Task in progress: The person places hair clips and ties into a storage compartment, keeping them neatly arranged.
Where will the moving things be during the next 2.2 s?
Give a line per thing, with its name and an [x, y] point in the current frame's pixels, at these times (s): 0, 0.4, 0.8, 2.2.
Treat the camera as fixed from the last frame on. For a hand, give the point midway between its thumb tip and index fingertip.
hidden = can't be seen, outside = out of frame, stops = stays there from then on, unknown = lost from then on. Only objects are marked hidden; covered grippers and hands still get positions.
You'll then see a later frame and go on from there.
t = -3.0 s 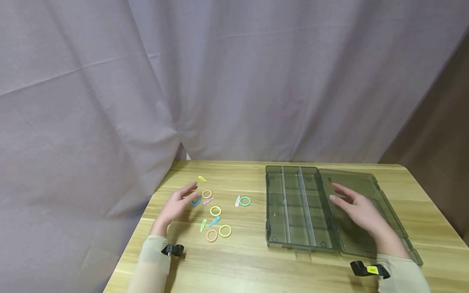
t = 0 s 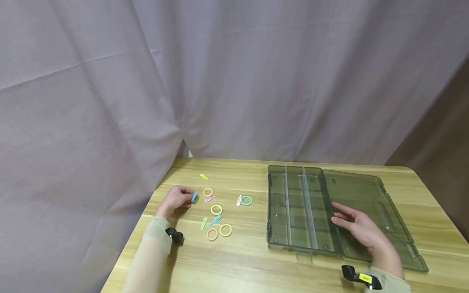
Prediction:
blue hair tie: [194, 197] [195, 197] [200, 193] [276, 177]
left hand: [203, 195] [204, 194] [211, 190] [285, 171]

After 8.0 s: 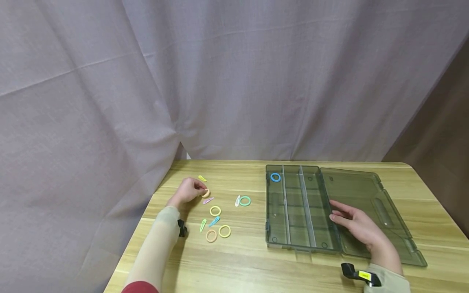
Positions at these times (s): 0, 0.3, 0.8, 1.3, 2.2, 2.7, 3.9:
pale orange hair tie: [206, 193] [206, 193] [206, 192] [215, 188] [249, 191] [263, 196] [273, 188]
left hand: [215, 190] [214, 191] [216, 188] [225, 185] [258, 187] [273, 191] [283, 183]

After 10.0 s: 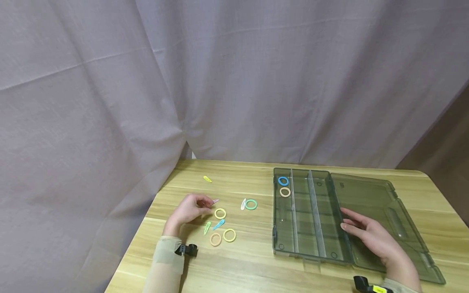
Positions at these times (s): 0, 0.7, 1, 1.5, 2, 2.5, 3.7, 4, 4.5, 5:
yellow hair tie: [220, 213] [220, 213] [220, 214] [219, 214] [217, 214] [217, 213] [217, 207] [220, 207] [244, 203] [267, 200]
left hand: [221, 208] [228, 209] [228, 210] [226, 211] [226, 210] [225, 209] [228, 204] [232, 202] [254, 198] [277, 194]

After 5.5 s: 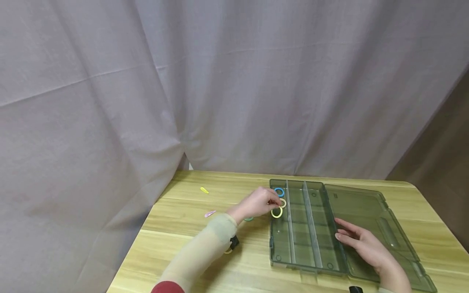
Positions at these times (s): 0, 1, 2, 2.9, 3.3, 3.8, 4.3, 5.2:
left hand: [287, 205] [291, 209] [292, 208] [290, 202] [277, 201] [264, 204] [259, 205] [253, 207]

